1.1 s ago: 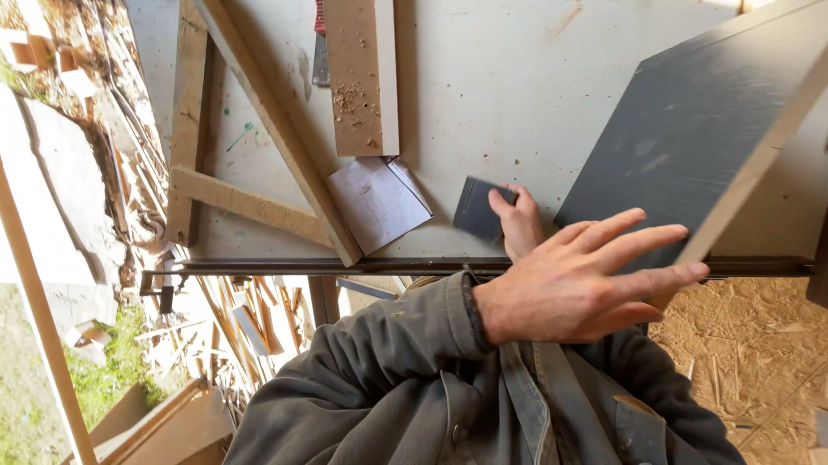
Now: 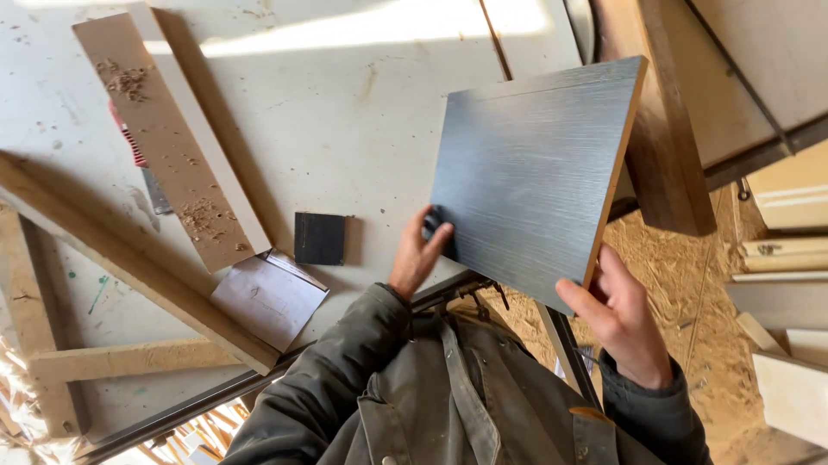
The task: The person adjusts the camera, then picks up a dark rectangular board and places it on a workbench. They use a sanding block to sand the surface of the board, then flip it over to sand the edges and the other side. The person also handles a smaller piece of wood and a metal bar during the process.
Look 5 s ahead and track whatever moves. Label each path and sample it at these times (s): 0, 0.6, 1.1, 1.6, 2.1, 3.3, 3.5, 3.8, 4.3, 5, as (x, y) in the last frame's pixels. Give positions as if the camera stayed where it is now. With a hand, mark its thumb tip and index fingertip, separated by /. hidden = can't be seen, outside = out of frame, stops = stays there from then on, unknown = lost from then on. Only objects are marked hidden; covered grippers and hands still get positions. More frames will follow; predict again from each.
large dark rectangular board: (537, 181) (526, 181) (509, 189) (465, 198) (460, 204) (495, 286) (483, 293) (468, 220) (481, 191) (503, 183)
left hand: (453, 225)/(433, 198) (397, 229)/(399, 220) (404, 232)/(404, 240) (448, 260)/(452, 247) (439, 294)/(436, 261) (216, 233)/(295, 186) (285, 203)/(315, 189) (365, 226)/(372, 219) (405, 215)/(404, 203) (441, 204)/(420, 224)
right hand: (564, 283)/(567, 235) (569, 277)/(565, 239) (557, 282)/(544, 248) (496, 308)/(482, 287) (582, 243)/(539, 252) (593, 276)/(599, 260) (612, 273)/(598, 257) (555, 231)/(559, 213) (549, 240)/(569, 203) (565, 209)/(585, 182)

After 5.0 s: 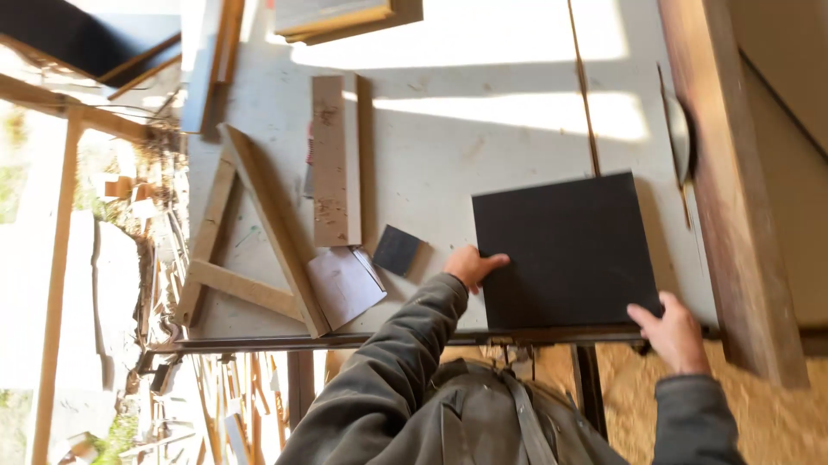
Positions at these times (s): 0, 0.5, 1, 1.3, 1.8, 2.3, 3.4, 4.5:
large dark rectangular board: (564, 253) (560, 263) (565, 279) (567, 277) (600, 273) (632, 272) (492, 403) hidden
left hand: (506, 257)/(484, 271) (501, 268)/(478, 283) (509, 289)/(482, 303) (511, 286)/(485, 296) (534, 303)/(509, 299) (555, 308)/(528, 299) outside outside
right hand: (630, 307)/(662, 291) (624, 310)/(661, 295) (634, 328)/(665, 315) (635, 324)/(661, 306) (658, 329)/(685, 326) (641, 346)/(662, 336) outside (255, 435)/(261, 428)

